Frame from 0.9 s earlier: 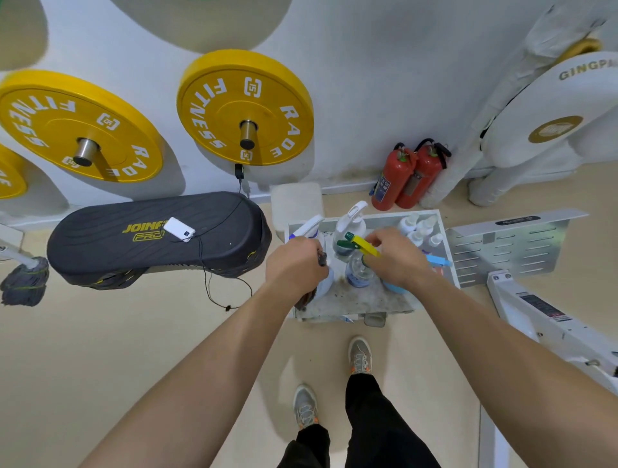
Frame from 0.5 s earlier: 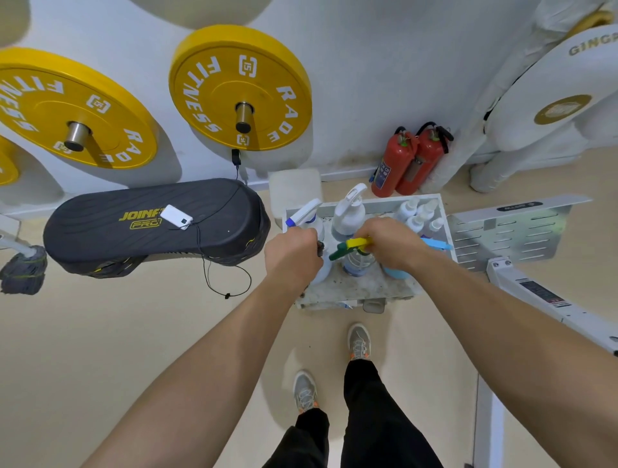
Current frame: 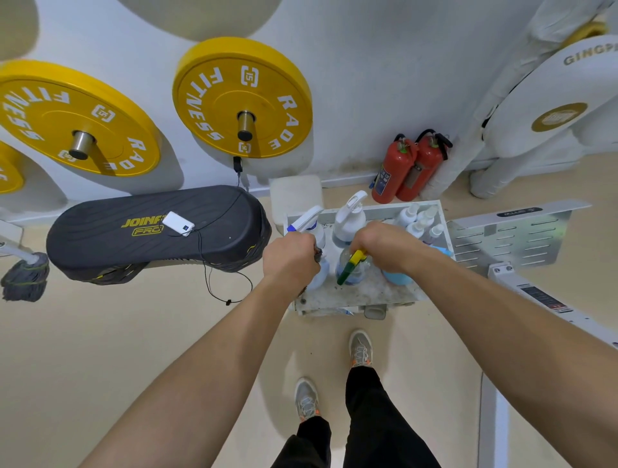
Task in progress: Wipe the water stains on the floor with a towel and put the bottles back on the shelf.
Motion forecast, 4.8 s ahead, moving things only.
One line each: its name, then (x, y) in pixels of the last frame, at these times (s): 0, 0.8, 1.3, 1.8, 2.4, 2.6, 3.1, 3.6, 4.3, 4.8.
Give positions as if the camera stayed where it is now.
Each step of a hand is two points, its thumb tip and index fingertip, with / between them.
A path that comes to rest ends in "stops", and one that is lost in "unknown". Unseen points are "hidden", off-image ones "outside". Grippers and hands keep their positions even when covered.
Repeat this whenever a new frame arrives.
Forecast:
dark brown-grey towel: (317, 256) (307, 299) (344, 290) (342, 289) (341, 290) (340, 290) (340, 291) (341, 288) (424, 284) (431, 269)
blue spray bottle with pink trigger: (399, 275) (399, 275) (407, 270) (383, 244) (382, 233) (381, 234) (386, 234) (382, 233) (381, 227) (381, 227)
left hand: (306, 255)/(303, 252) (321, 259)/(315, 254) (359, 250)/(343, 252) (359, 256)/(342, 252) (359, 257)/(341, 254) (359, 257)/(341, 254) (359, 256)/(342, 255) (367, 254)/(344, 253) (432, 253)/(418, 241) (435, 236)/(421, 218)
right hand: (381, 252)/(355, 258) (382, 249)/(375, 225) (416, 259)/(427, 251) (404, 225)/(406, 232) (392, 208)/(394, 214) (391, 205)/(395, 213) (396, 207)/(401, 214) (390, 204)/(397, 216) (462, 228)/(459, 218) (437, 232)/(435, 228)

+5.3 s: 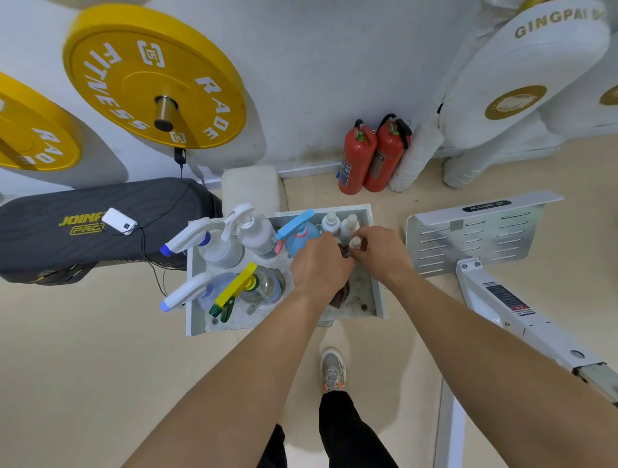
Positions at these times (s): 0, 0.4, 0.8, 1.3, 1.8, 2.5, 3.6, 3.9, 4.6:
dark brown-grey towel: (340, 292) (340, 294) (331, 314) (325, 322) (323, 320) (232, 400) (137, 409) (156, 382) (178, 341)
left hand: (346, 253)/(330, 246) (349, 256)/(328, 241) (344, 274)/(323, 272) (334, 284)/(318, 285) (332, 285)/(316, 275) (212, 395)/(229, 368) (78, 383)/(83, 376) (91, 398)/(90, 389) (153, 342)/(157, 325)
right hand: (357, 247)/(357, 252) (358, 252)/(358, 244) (356, 259)/(365, 247) (347, 249)/(351, 254) (350, 259)/(355, 262) (234, 366)/(231, 373) (142, 411)/(156, 415) (166, 393)/(164, 367) (196, 335)/(205, 328)

